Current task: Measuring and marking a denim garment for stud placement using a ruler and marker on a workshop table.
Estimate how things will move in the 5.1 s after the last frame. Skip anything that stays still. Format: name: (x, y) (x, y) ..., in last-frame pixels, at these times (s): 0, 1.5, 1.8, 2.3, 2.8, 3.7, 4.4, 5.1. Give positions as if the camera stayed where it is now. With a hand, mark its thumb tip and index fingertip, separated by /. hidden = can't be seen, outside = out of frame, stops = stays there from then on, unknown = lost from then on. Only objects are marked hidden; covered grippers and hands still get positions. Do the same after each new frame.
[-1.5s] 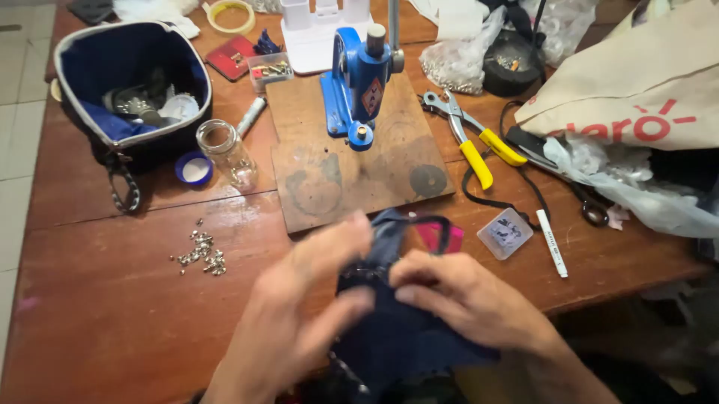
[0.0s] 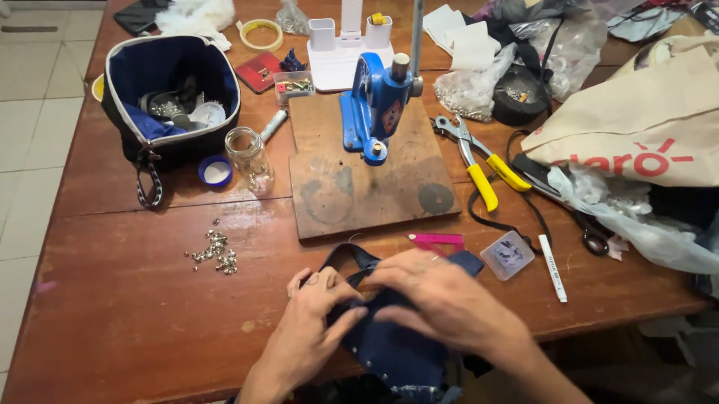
dark blue denim garment: (395, 331) (373, 324) (381, 331) (381, 365) (406, 403) (356, 323) (358, 326) (345, 317)
pink triangular ruler: (440, 242) (440, 242) (440, 242) (440, 242) (440, 242) (440, 242) (448, 254) (367, 311)
left hand: (360, 308)/(355, 302) (350, 325)/(347, 293) (334, 299)/(355, 283) (327, 350)/(337, 304) (311, 360)/(334, 337) (346, 348)/(342, 299) (335, 341)/(332, 301) (331, 332)/(317, 298)
right hand: (385, 305)/(381, 275) (401, 345)/(379, 299) (423, 290)/(406, 255) (405, 314)/(396, 297) (446, 327)/(432, 299) (382, 344)/(367, 295) (448, 258)/(468, 226) (376, 309)/(385, 289)

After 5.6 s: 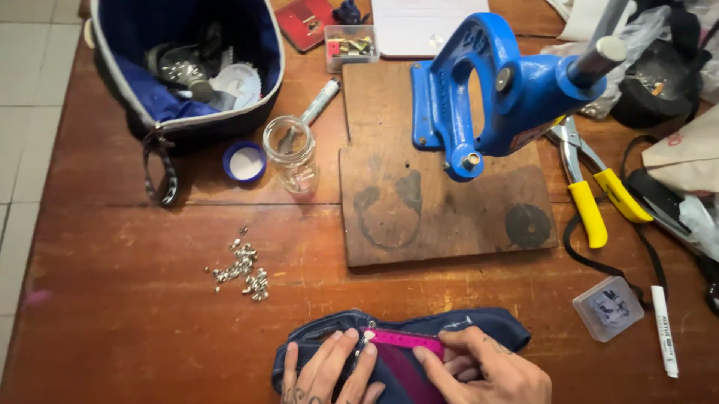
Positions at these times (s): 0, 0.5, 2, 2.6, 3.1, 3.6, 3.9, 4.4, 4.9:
white marker pen: (664, 331) (664, 331) (664, 331) outside (634, 343) (518, 334) (452, 329) (441, 330) (439, 331)
left hand: (380, 382)/(373, 349) (362, 356)/(369, 344) (390, 376)/(404, 355) (389, 380)/(400, 358) (394, 377)/(406, 356) (394, 378)/(404, 356) (393, 384)/(404, 359) stops
right hand: (425, 345)/(446, 335) (423, 336)/(445, 324) (443, 360)/(460, 337) (700, 352)/(705, 353) unknown

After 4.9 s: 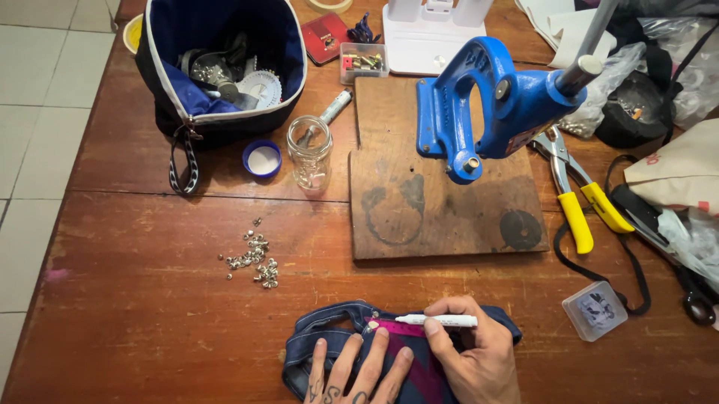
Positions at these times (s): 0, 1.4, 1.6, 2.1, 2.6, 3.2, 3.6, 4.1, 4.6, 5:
white marker pen: (438, 320) (470, 326) (464, 324) stops
right hand: (430, 320)/(432, 312) (463, 323)/(466, 315) (456, 323)/(458, 315) stops

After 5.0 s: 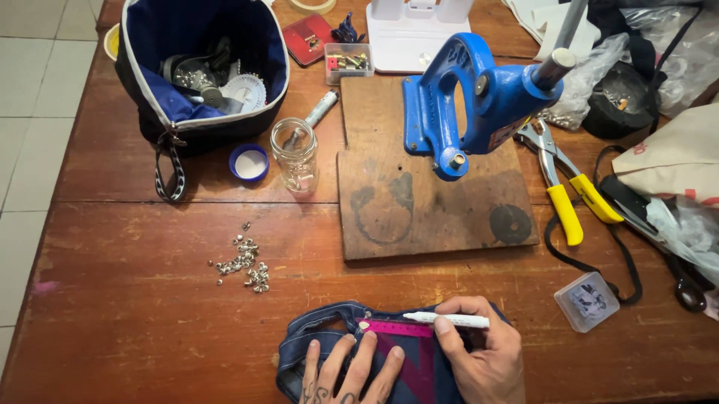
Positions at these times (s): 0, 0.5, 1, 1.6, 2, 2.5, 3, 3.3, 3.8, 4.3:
white marker pen: (448, 320) (428, 324) (425, 325) (450, 320) (451, 320) (446, 322) (444, 321) stops
right hand: (441, 321)/(444, 310) (422, 327)/(425, 315) (416, 329)/(421, 314) (443, 321)/(446, 311) (443, 319)/(447, 310) (437, 322)/(441, 313) (436, 321)/(439, 311) (433, 322)/(438, 313) stops

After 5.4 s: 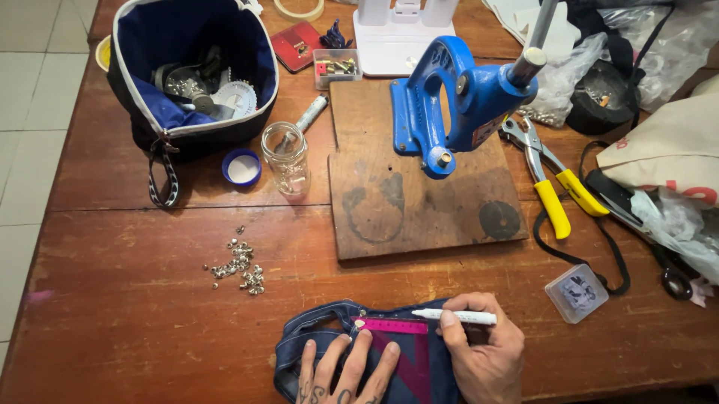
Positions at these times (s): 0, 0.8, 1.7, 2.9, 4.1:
dark blue denim garment: (382, 353) (380, 354) (389, 355) (411, 379) (430, 372)
pink triangular ruler: (404, 345) (403, 345) (404, 351) (551, 334) (493, 346)
white marker pen: (455, 315) (450, 315) (564, 329) (661, 371) (574, 317)
left hand: (383, 365)/(394, 344) (382, 365)/(392, 345) (380, 366)/(392, 348) (377, 381)/(371, 340) outside/(415, 373)
right hand: (445, 313)/(451, 308) (440, 313)/(445, 310) (549, 339)/(547, 322) (564, 354)/(612, 353) (521, 349)/(536, 325)

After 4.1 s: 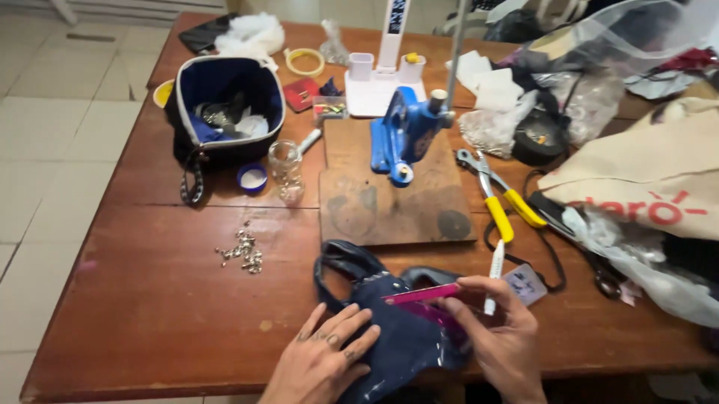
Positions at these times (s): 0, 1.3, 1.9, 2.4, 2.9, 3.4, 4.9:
dark blue denim garment: (388, 331) (357, 324) (358, 319) stops
pink triangular ruler: (436, 305) (385, 316) (388, 311) (389, 308) (393, 312) stops
white marker pen: (494, 277) (436, 305) (441, 301) (445, 296) (437, 270) (420, 281) (415, 282)
left hand: (362, 369)/(374, 330) (384, 356)/(377, 323) (381, 337)/(382, 315) (381, 338)/(383, 316) (382, 340)/(384, 317) stops
right hand: (457, 306)/(468, 286) (402, 315)/(407, 305) (401, 316)/(412, 296) (410, 308)/(419, 292) (431, 273)/(430, 262) (413, 278)/(416, 276) (407, 277)/(410, 279)

